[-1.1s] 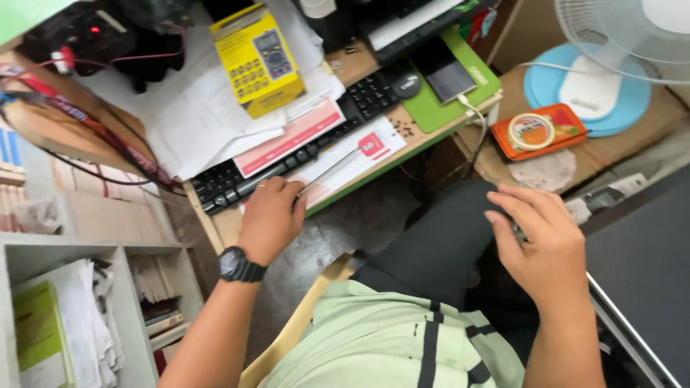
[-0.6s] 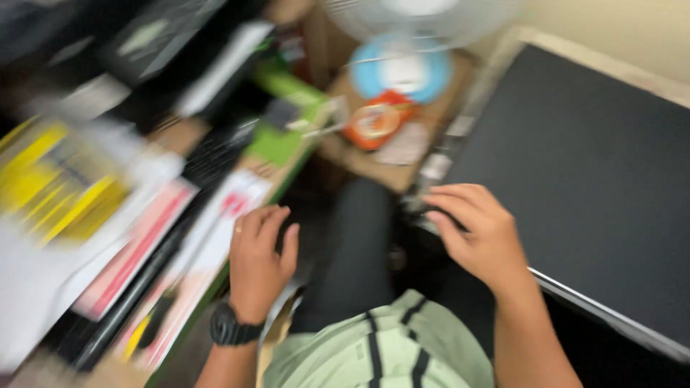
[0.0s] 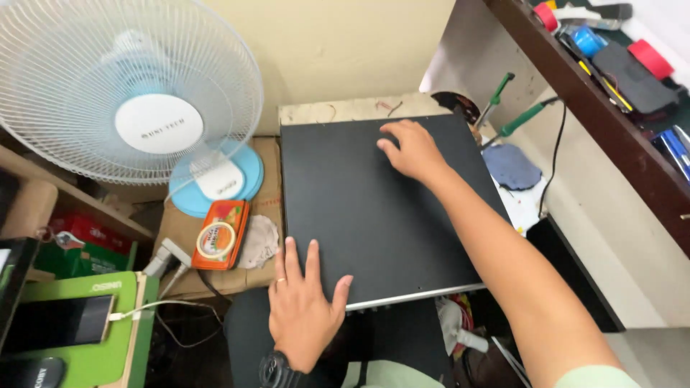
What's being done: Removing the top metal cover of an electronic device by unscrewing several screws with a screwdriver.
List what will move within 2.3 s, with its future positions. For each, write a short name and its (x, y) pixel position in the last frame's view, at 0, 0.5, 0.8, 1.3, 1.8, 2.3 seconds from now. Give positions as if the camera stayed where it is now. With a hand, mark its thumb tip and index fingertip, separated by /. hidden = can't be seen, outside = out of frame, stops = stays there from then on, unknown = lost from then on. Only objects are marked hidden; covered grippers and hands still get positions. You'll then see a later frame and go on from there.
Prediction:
dark gray metal device cover: (386, 210) (390, 209) (390, 208) (392, 203) (396, 197) (423, 183)
left hand: (348, 276)/(312, 242) (347, 276)/(311, 242) (346, 276)/(310, 243) (349, 278)/(312, 244) (340, 277)/(298, 245) (310, 251)/(305, 240)
right hand: (380, 143)/(381, 130) (376, 124)/(382, 123) (374, 117)/(382, 122) (367, 94)/(383, 114) (366, 86)/(393, 112) (401, 40)/(443, 70)

